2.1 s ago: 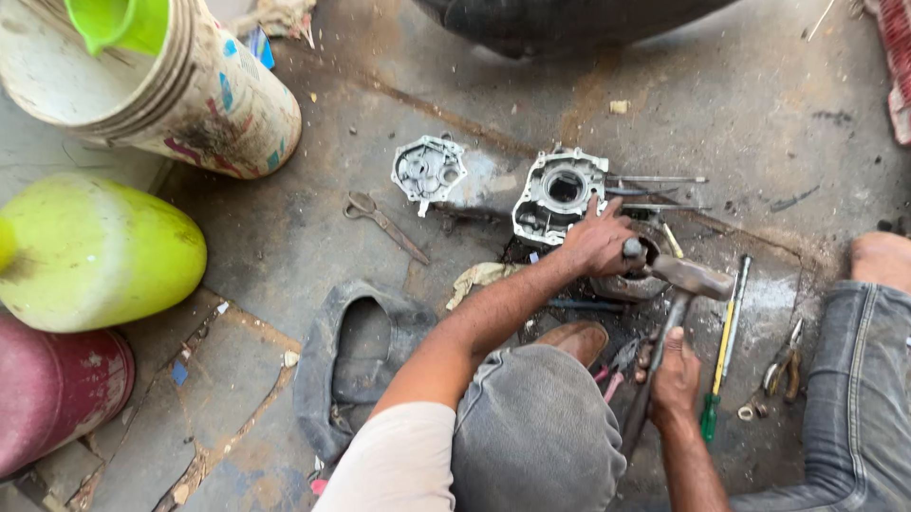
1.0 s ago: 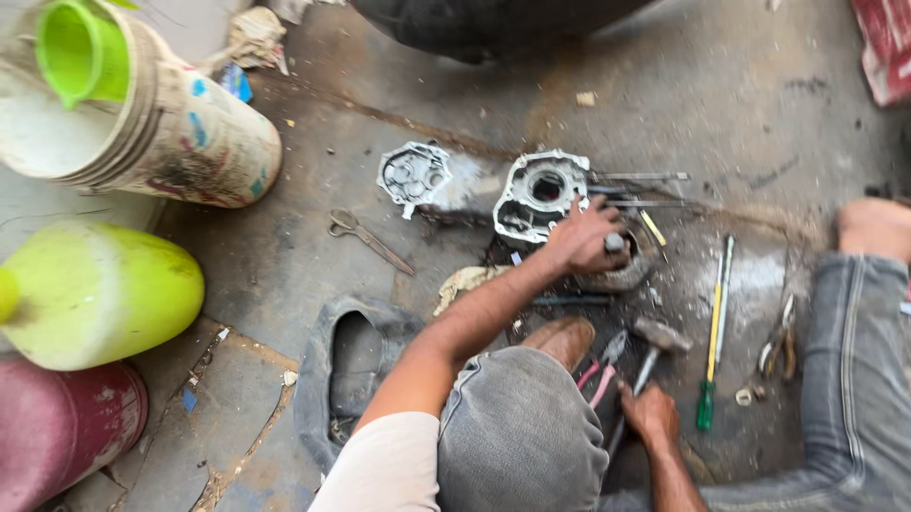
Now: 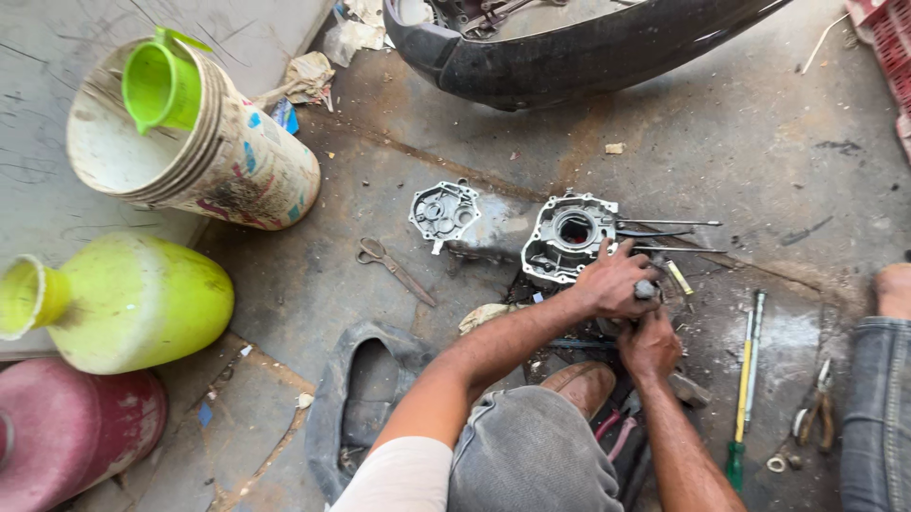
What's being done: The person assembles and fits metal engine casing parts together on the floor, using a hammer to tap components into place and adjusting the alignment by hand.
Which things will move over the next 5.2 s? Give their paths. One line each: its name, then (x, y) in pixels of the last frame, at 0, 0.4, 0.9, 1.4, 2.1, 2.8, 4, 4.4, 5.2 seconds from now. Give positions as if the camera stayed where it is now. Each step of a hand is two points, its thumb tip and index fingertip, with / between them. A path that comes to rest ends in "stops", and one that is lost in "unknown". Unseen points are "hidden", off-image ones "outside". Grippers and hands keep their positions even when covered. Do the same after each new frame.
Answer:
steel-handled hammer: (658, 424) (658, 424) (658, 424) (653, 437) (706, 401) (750, 356) (695, 368) (676, 434) (655, 436)
left hand: (655, 310)/(655, 276) (635, 316)/(647, 280) (638, 311)/(650, 277) (645, 307)/(641, 282) (659, 314)/(653, 283) (655, 317)/(663, 286) (651, 310)/(655, 281) (652, 314)/(649, 275) (631, 308)/(646, 242)
right hand: (622, 316)/(644, 297) (620, 304)/(633, 300) (662, 360)/(704, 351) (631, 429)/(666, 440) (681, 417)/(695, 420) (748, 388)/(754, 396) (689, 374)/(694, 388) (663, 405)/(664, 420) (633, 303)/(641, 281)

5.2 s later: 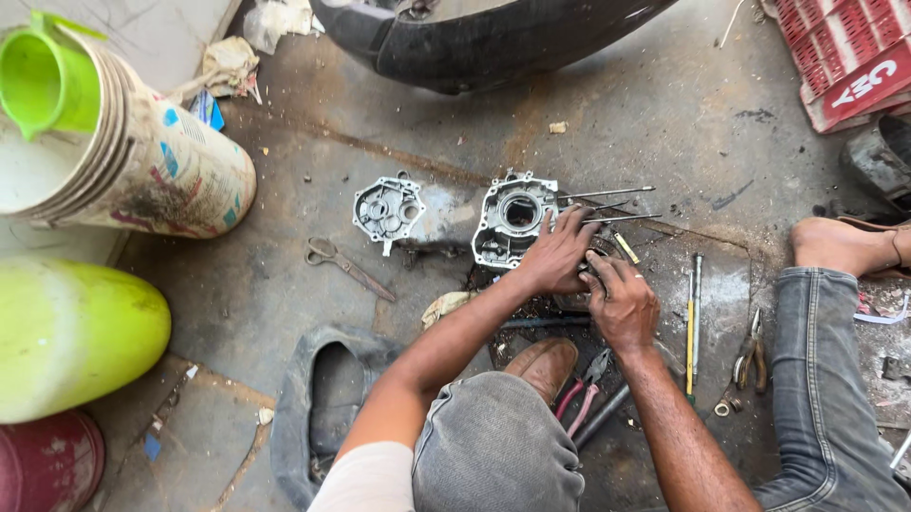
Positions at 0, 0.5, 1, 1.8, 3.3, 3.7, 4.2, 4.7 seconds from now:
left hand: (585, 282)/(594, 217) (536, 189)/(493, 157) (528, 191)/(482, 178) (528, 195)/(485, 183) stops
right hand: (588, 277)/(593, 255) (602, 270)/(608, 249) (593, 275)/(599, 254) (593, 275)/(601, 255) (597, 277)/(605, 257) stops

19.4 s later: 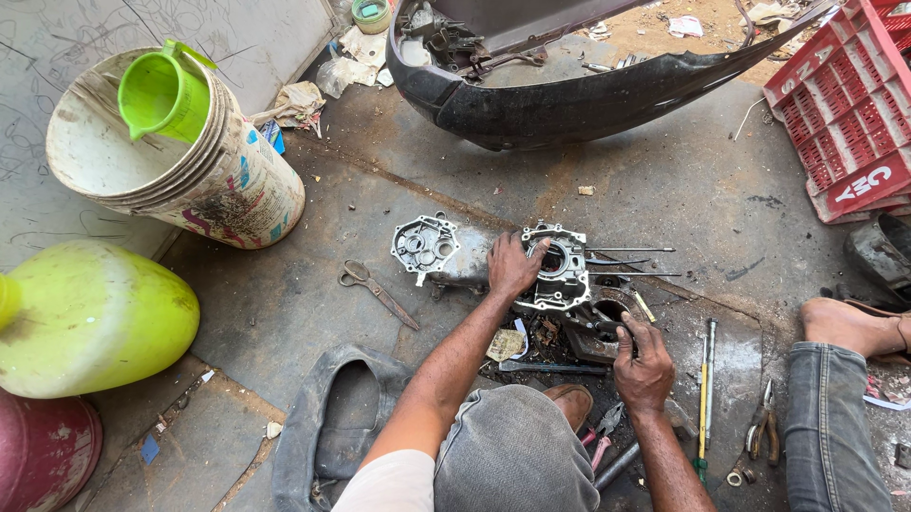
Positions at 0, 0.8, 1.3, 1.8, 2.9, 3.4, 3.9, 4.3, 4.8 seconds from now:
right hand: (620, 332)/(624, 318) (618, 332)/(622, 318) (618, 333)/(623, 319) (617, 331)/(622, 318) (613, 317)/(611, 305) (628, 316)/(633, 304) stops

